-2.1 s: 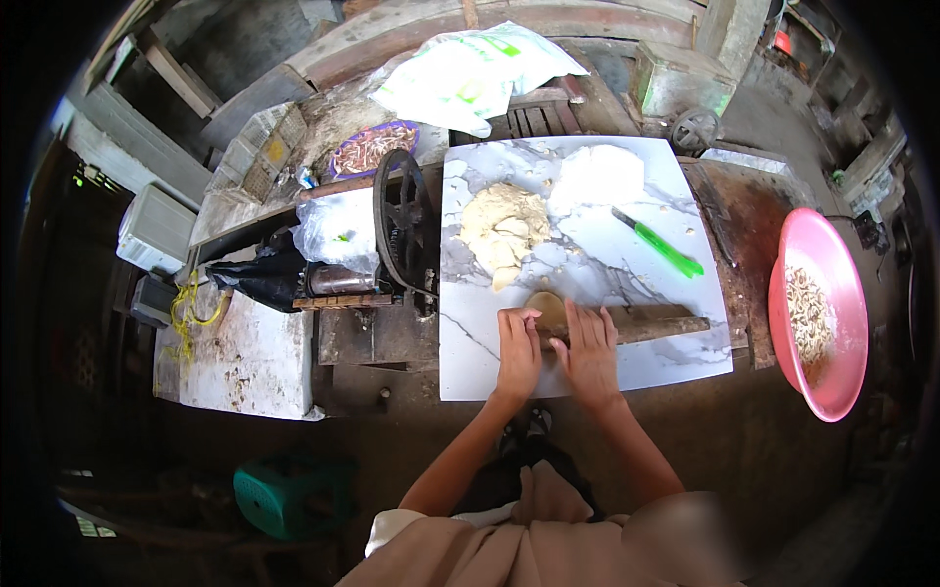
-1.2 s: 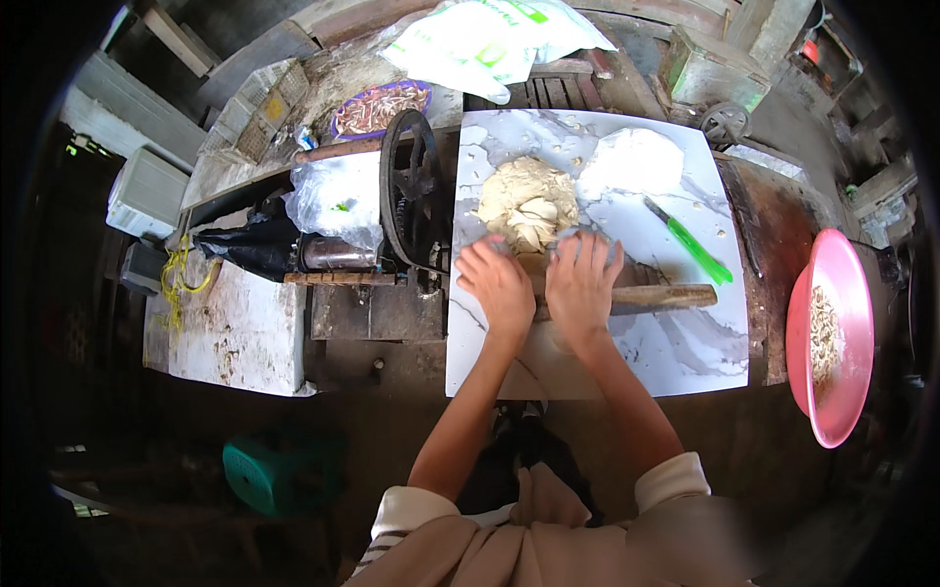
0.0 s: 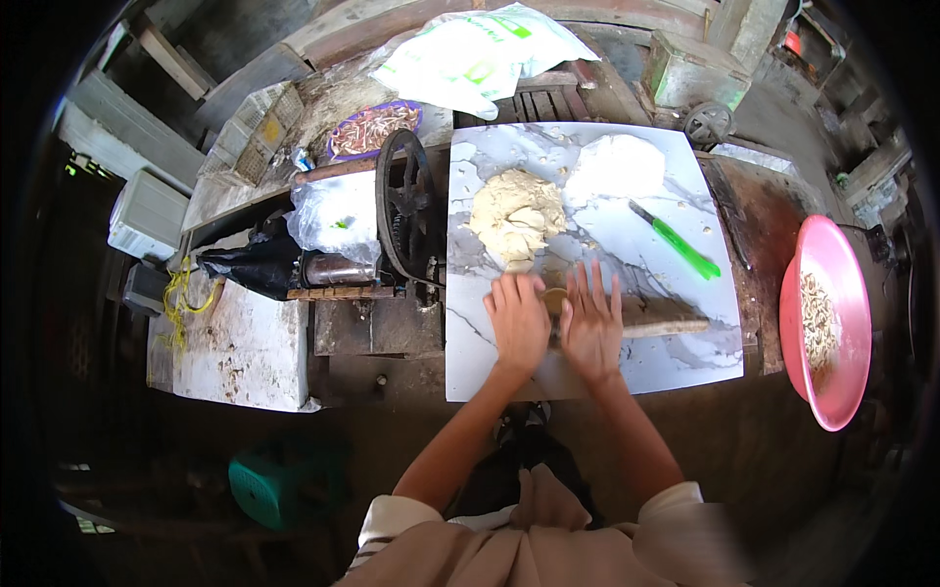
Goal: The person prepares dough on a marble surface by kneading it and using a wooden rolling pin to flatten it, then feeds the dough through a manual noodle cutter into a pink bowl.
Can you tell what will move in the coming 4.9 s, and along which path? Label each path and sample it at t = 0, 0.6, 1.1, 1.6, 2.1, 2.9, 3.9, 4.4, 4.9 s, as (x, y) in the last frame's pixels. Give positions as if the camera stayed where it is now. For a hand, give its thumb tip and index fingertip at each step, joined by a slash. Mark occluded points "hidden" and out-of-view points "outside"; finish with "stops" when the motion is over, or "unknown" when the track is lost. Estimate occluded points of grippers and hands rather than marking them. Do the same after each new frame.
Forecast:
wooden rolling pin: (617, 329) (619, 333) (621, 314) (621, 345) (615, 309) (615, 295) (644, 289) (648, 297) (647, 328)
left hand: (535, 298)/(535, 283) (537, 317)/(533, 302) (549, 309)/(546, 297) (546, 341)/(543, 327) (523, 274)/(512, 255) (520, 251)/(511, 243) (567, 229)/(559, 216) (567, 252)/(571, 231) (572, 333)/(574, 303)
right hand: (568, 304)/(575, 273) (567, 324)/(575, 288) (571, 306)/(580, 274) (573, 361)/(577, 332) (563, 271)/(579, 241) (560, 252)/(577, 215) (578, 249)/(592, 232) (580, 254)/(592, 225) (582, 338)/(596, 303)

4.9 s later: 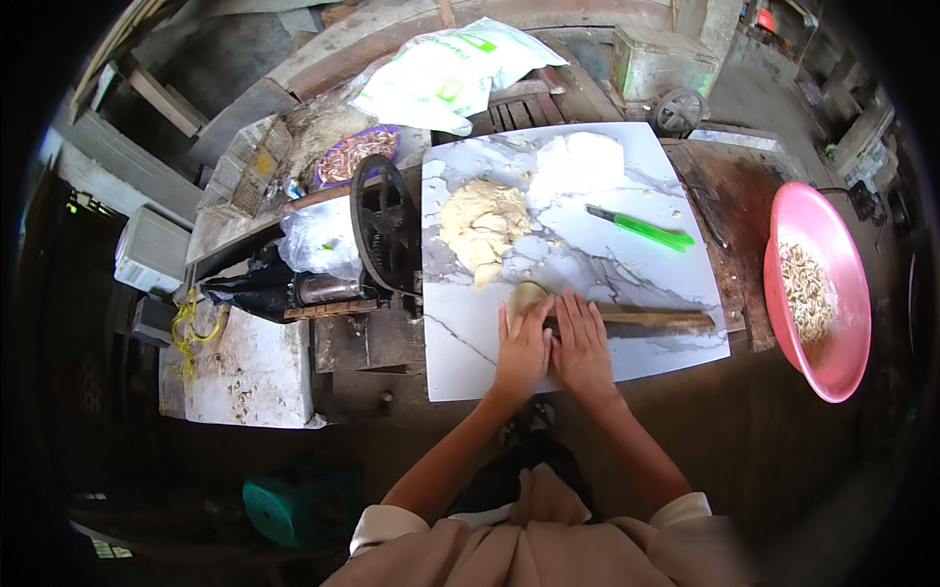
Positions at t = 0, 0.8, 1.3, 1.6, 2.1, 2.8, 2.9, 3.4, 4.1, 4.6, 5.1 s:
wooden rolling pin: (620, 317) (590, 282) (593, 289) (593, 303) (591, 296) (594, 317) (593, 329) (609, 295) (666, 277) (671, 273) (668, 261)
green-handled knife: (642, 229) (642, 229) (642, 229) (642, 229) (642, 229) (642, 229) (642, 229) (642, 229) (642, 229) (652, 221) (595, 273)
left hand: (546, 329)/(544, 300) (496, 263)/(486, 255) (499, 273)/(489, 268) (504, 307)/(499, 288) (529, 326)/(509, 286) (529, 351)/(524, 311) (530, 370)/(523, 332) (471, 311)/(469, 288) (625, 269)/(627, 237) (626, 247)/(620, 219) (495, 315)/(497, 290)
right hand: (555, 333)/(564, 297) (534, 238)/(551, 233) (531, 251)/(543, 220) (530, 287)/(541, 257) (527, 276)/(537, 247) (531, 307)/(537, 277) (533, 331)/(538, 294) (593, 300)/(598, 265) (635, 259)/(639, 242) (636, 223)/(635, 203) (569, 279)/(562, 259)

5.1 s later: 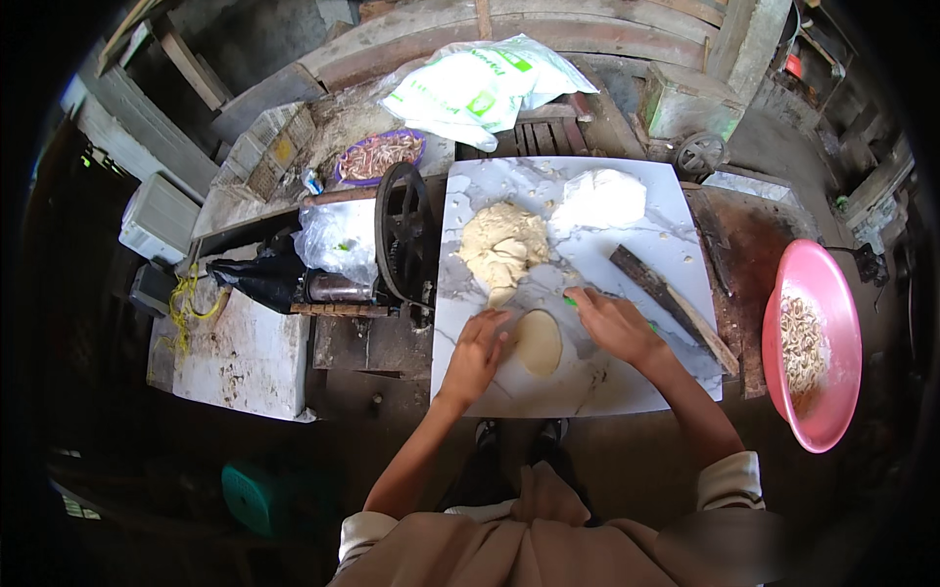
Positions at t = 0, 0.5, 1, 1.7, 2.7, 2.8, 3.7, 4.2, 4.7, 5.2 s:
green-handled knife: (605, 310) (590, 322) (593, 316) (616, 301) (604, 302) (604, 302) (575, 357) (568, 360) (560, 357) (562, 396)
left hand: (503, 338)/(508, 314) (508, 368)/(518, 337) (505, 367)/(517, 338) (533, 321)/(531, 305) (513, 268)/(488, 256) (515, 267)/(491, 258) (537, 332)/(536, 320) stops
right hand: (579, 312)/(574, 292) (563, 329)/(560, 320) (566, 327)/(567, 319) (588, 292)/(601, 284) (525, 268)/(549, 254) (530, 267)/(555, 254) (574, 372)/(578, 321) (568, 376)/(571, 328) (558, 373)/(568, 324) (556, 412)/(570, 367)

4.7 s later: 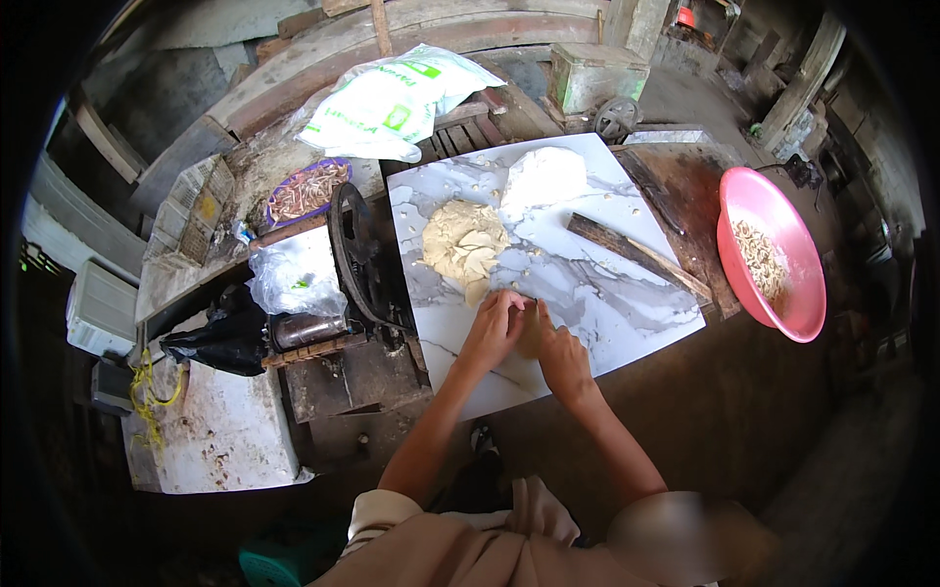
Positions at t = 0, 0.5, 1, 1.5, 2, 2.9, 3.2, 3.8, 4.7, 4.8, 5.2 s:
green-handled knife: (549, 332) (564, 368) (609, 322) (594, 304) (594, 304) (584, 295) (581, 299) (528, 355) (534, 381) (543, 392) (611, 327)
left hand: (520, 313)/(519, 304) (519, 316)/(520, 304) (537, 312)/(541, 305) (544, 299)/(542, 293) (475, 264)/(465, 260) (495, 337)/(479, 322) (497, 335)/(483, 313) (499, 341)/(492, 308) (504, 343)/(495, 311) (507, 345)/(498, 312) (505, 331)/(502, 303)
right hand: (551, 348)/(548, 299) (561, 386)/(563, 338) (589, 307)/(587, 276) (555, 309)/(559, 291) (484, 262)/(495, 250) (574, 306)/(580, 279) (574, 312)/(576, 278) (534, 370)/(523, 318) (539, 403)/(533, 353) (544, 414)/(539, 366) (600, 330)/(599, 289)

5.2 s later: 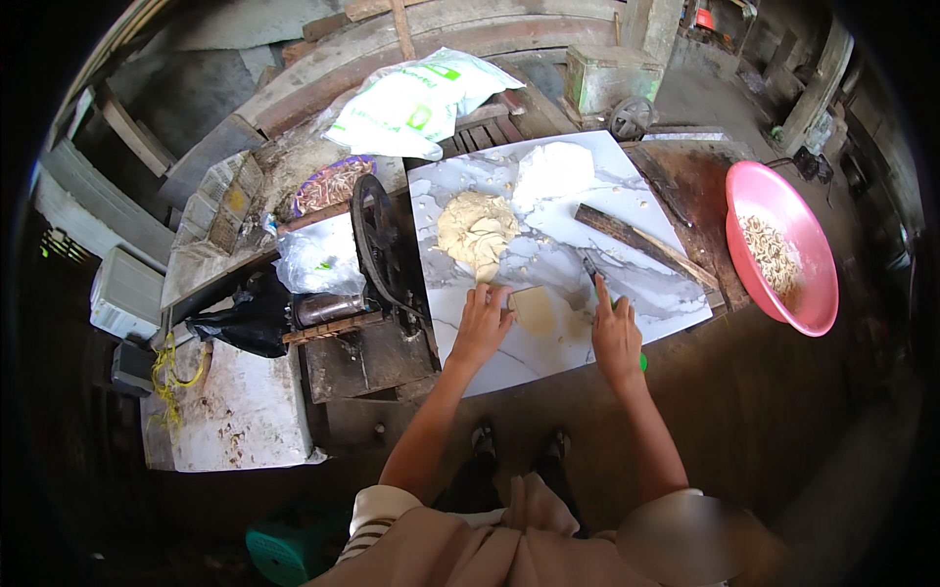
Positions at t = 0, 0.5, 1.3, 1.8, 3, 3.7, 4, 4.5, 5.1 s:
green-handled knife: (611, 311) (598, 291) (595, 289) (595, 289) (578, 303) (589, 299) (621, 288) (603, 271) (603, 270)
left hand: (511, 317)/(509, 289) (511, 303)/(505, 297) (485, 247)/(470, 241) (485, 296)/(474, 284) (558, 365)/(532, 337) (557, 360)/(539, 330) (556, 360)/(537, 331) (535, 334)/(528, 324) (495, 265)/(487, 259)
right hand: (604, 317)/(601, 276) (586, 283)/(585, 254) (496, 245)/(518, 232) (571, 263)/(584, 243) (551, 315)/(552, 314) (564, 311)/(566, 309) (592, 300)/(597, 296) (569, 274)/(574, 259) (502, 261)/(506, 256)

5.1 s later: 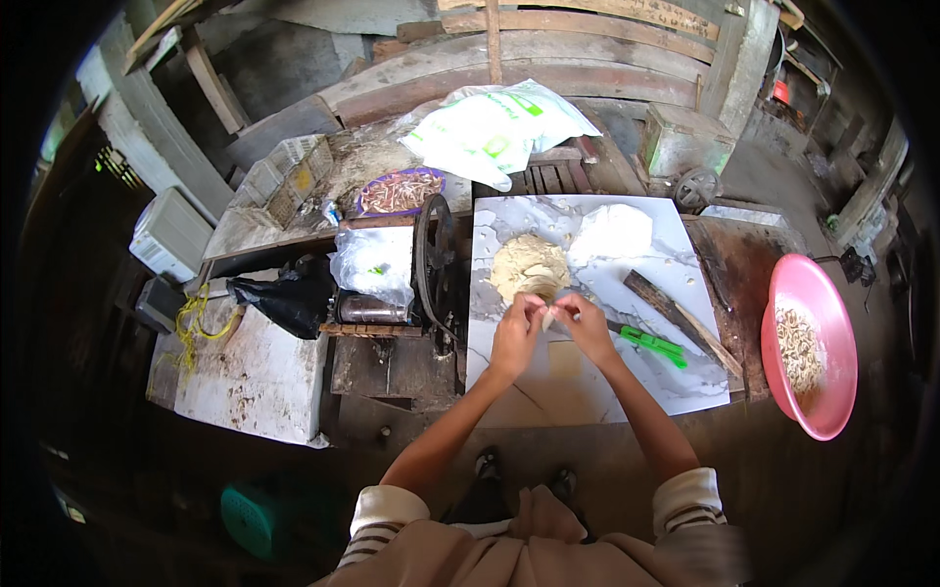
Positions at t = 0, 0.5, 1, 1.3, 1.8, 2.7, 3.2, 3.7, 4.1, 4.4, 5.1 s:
green-handled knife: (640, 339) (640, 339) (644, 346) (634, 360) (594, 386) (609, 361) (603, 371) stops
small flattened dough piece: (564, 360) (564, 360) (564, 360) (564, 360) (564, 360) (564, 360) (568, 361) (566, 362) (568, 362) (598, 402) (808, 483)
left hand: (542, 311)/(536, 303) (532, 296)/(515, 284) (571, 378)/(573, 329) (573, 380)/(578, 330) (568, 367)/(573, 324) (570, 362)/(569, 339) (560, 361)/(560, 337) (560, 355)/(563, 336) (556, 356)/(558, 335) (582, 376)/(577, 351) (801, 453)/(803, 443)
right hand: (550, 309)/(555, 304) (544, 292)/(570, 276) (632, 355)/(642, 333) (632, 360)/(633, 347) (586, 389)/(601, 374) (599, 352)/(612, 351) (568, 366)/(576, 341) (571, 357)/(573, 346) (570, 356)/(570, 350) (597, 383)/(596, 375) (798, 476)/(795, 466)

